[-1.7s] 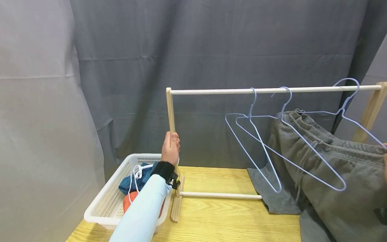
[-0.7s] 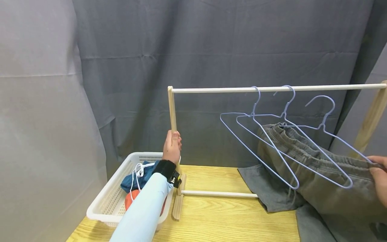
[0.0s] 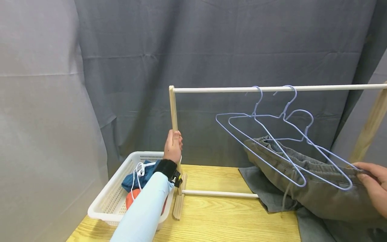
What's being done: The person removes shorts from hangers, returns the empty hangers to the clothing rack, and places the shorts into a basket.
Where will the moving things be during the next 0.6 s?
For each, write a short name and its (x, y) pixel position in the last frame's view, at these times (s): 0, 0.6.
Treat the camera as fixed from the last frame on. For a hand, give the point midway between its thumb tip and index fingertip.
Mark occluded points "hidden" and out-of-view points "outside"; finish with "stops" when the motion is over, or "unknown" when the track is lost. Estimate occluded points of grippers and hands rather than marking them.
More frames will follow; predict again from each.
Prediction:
gray drawstring shorts: (314, 188) (305, 192)
light blue wire hanger: (304, 152) (288, 161)
right hand: (355, 168) (338, 172)

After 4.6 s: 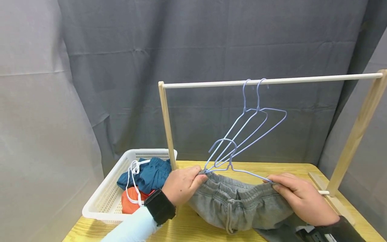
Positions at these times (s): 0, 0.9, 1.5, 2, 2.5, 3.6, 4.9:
gray drawstring shorts: (242, 207) (240, 204) (232, 216) (236, 217) stops
light blue wire hanger: (231, 176) (222, 166) (225, 169) (227, 176) (227, 179) (238, 179) (263, 180)
left hand: (206, 177) (192, 165) (193, 167) (196, 172) (196, 175) (196, 176) (199, 177)
right hand: (274, 181) (295, 181) (296, 177) (286, 180) (287, 185) (300, 188) (339, 190)

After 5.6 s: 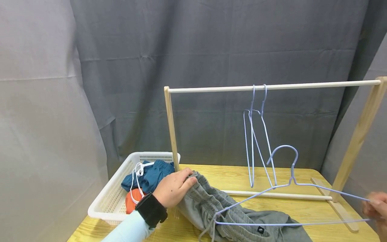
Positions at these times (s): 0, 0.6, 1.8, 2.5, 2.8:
light blue wire hanger: (293, 202) (289, 193) (288, 136) (270, 131) hidden
right hand: (368, 200) (365, 197) (352, 165) (327, 150) unknown

